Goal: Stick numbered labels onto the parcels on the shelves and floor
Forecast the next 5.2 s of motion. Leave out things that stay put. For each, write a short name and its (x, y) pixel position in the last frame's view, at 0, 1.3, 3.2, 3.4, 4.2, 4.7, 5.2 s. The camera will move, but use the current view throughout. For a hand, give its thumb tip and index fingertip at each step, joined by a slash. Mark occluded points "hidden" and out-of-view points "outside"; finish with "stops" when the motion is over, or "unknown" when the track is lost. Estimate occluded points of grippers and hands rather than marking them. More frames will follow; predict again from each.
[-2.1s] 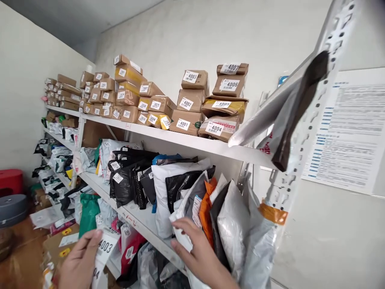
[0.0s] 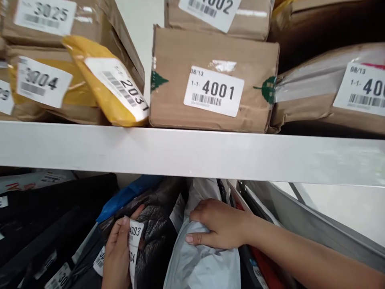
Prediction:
strip of numbered labels: (134, 250) (135, 283) hidden outside hidden hidden hidden
large white mailer bag: (202, 245) (188, 256) stops
label numbered 4002: hidden (141, 236) (134, 244) stops
left hand: (133, 214)/(133, 226) (128, 242)/(133, 236) unknown
right hand: (187, 246)/(199, 234) (163, 241)/(165, 230) unknown

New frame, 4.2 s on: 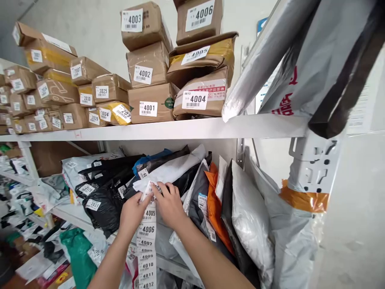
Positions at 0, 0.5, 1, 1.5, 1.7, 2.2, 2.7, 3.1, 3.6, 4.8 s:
strip of numbered labels: (147, 241) (138, 257) (169, 263) (172, 223) (171, 203) (157, 226) (178, 238) (190, 223) (183, 240) (167, 249)
black mailer bag: (185, 178) (185, 178) (185, 178) (185, 178) (185, 178) (178, 184) (173, 191) stops
pale blue-gray mailer bag: hidden (187, 200) (197, 260) (195, 254) (188, 246) (188, 246) (196, 245) (198, 246) (198, 249) (199, 257)
label numbered 4005: hidden hidden hidden hidden hidden hidden hidden (194, 207) (185, 202) hidden
left hand: (151, 195)/(147, 205) (143, 233)/(145, 224) (170, 233)/(170, 234) (173, 202)/(171, 210) (172, 193)/(168, 199) (162, 208)/(158, 217) (178, 216)/(181, 221) (189, 203)/(189, 208) (184, 203)/(185, 210) (173, 231)/(170, 234)
right hand: (155, 199)/(151, 184) (170, 231)/(171, 225) (186, 237)/(183, 229) (177, 232)/(173, 199) (174, 200)/(175, 197) (171, 199)/(173, 193) (203, 214)/(197, 210) (202, 217)/(193, 200) (196, 216)/(187, 206) (196, 221)/(185, 212)

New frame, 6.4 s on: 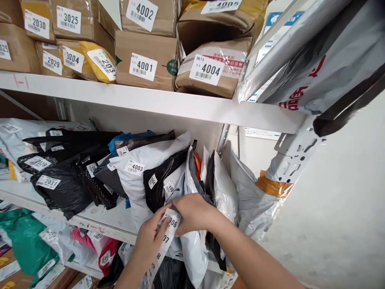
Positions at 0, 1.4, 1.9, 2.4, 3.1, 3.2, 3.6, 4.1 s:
strip of numbered labels: (162, 245) (154, 236) (151, 232) (164, 260) (168, 255) (167, 254) (161, 262) (147, 276)
light gray mailer bag: (194, 249) (186, 221) stops
glossy white padded mailer: (194, 181) (189, 188) (189, 188) (193, 197) (194, 194) stops
label numbered 4006: (172, 220) hidden (164, 202) stops
left hand: (168, 216)/(170, 215) (157, 213)/(146, 232) (161, 208)/(158, 216) (167, 236)/(168, 236) (173, 226)/(174, 228) (171, 225)/(170, 232) (168, 227)/(165, 237) (159, 255)/(156, 257)

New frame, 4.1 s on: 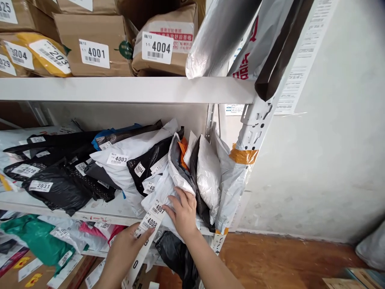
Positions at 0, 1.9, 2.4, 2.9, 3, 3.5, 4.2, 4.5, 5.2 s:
strip of numbered labels: (143, 245) hidden (191, 223) (173, 235) (177, 238) (185, 255) (158, 213) (158, 210) (173, 217)
light gray mailer bag: (161, 199) hidden (171, 179) (161, 184) (161, 184) hidden hidden hidden hidden
glossy white padded mailer: (179, 175) (185, 169) (190, 173) (175, 185) (175, 185) (173, 190) (164, 164) stops
dark gray mailer bag: (180, 161) (184, 154) (196, 169) (181, 181) (181, 181) (181, 181) (181, 181) (181, 181) (175, 175)
label numbered 4007: (158, 209) (158, 209) (171, 180) hidden hidden hidden hidden hidden hidden
right hand: (163, 205)/(168, 198) (192, 195)/(191, 191) (197, 191)/(204, 183) (184, 234)/(187, 213) (182, 230)/(182, 215) (187, 218)/(179, 219) (166, 191)/(163, 202) (164, 195)/(158, 203) (177, 206)/(173, 207)

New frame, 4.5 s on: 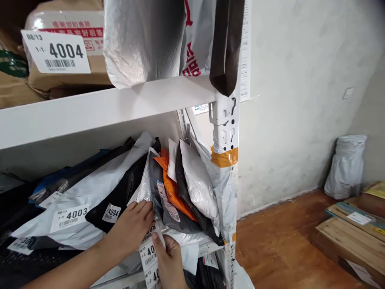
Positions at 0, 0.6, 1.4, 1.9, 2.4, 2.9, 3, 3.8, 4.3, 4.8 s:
strip of numbered labels: (150, 261) (171, 269) (156, 265) (162, 257) (168, 249) (168, 250) (170, 250) (186, 236) (174, 234) (175, 227)
glossy white padded mailer: (143, 191) (141, 196) (132, 237) stops
dark gray mailer bag: (165, 205) (160, 205) (159, 204) (162, 211) (149, 219) (152, 216) stops
orange mailer bag: (172, 189) (172, 189) (172, 189) (172, 189) (165, 183) (165, 176) (165, 176) (172, 189) (165, 175) (164, 175)
small white mailer bag: (172, 161) (172, 161) (172, 161) (172, 161) (172, 161) (172, 161) (172, 161) (176, 168) (173, 165) (173, 165)
label numbered 4009: hidden (168, 254) (153, 227) (155, 236) stops
left hand: (150, 217)/(149, 222) (141, 231)/(147, 240) (152, 218)/(151, 224) (161, 217)/(164, 203) (164, 198)/(165, 207) (169, 197)/(169, 196) (169, 198)/(169, 196) (176, 165)/(173, 168) (170, 201)/(170, 202) (174, 196)/(168, 198)
right hand: (152, 237)/(150, 249) (171, 250)/(168, 249) (158, 234)/(162, 252) unknown

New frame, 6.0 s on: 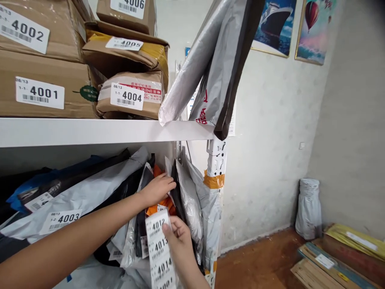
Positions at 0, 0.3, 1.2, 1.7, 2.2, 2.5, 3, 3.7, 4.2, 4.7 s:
strip of numbered labels: (161, 253) (170, 236) (165, 251) (166, 251) (167, 251) (164, 245) (174, 242) (167, 249) (171, 244) (179, 248)
orange mailer bag: (156, 205) (155, 214) (152, 220) (154, 216) (156, 213) (157, 211) (155, 220) (154, 222) stops
thin black mailer bag: (178, 197) (178, 197) (178, 197) (178, 197) (178, 197) (188, 207) (185, 191) (186, 196) (186, 197) (182, 201)
left hand: (166, 193)/(172, 191) (166, 200)/(165, 205) (172, 202)/(167, 205) unknown
right hand: (163, 223)/(161, 225) (180, 205)/(177, 206) (173, 205)/(175, 222) unknown

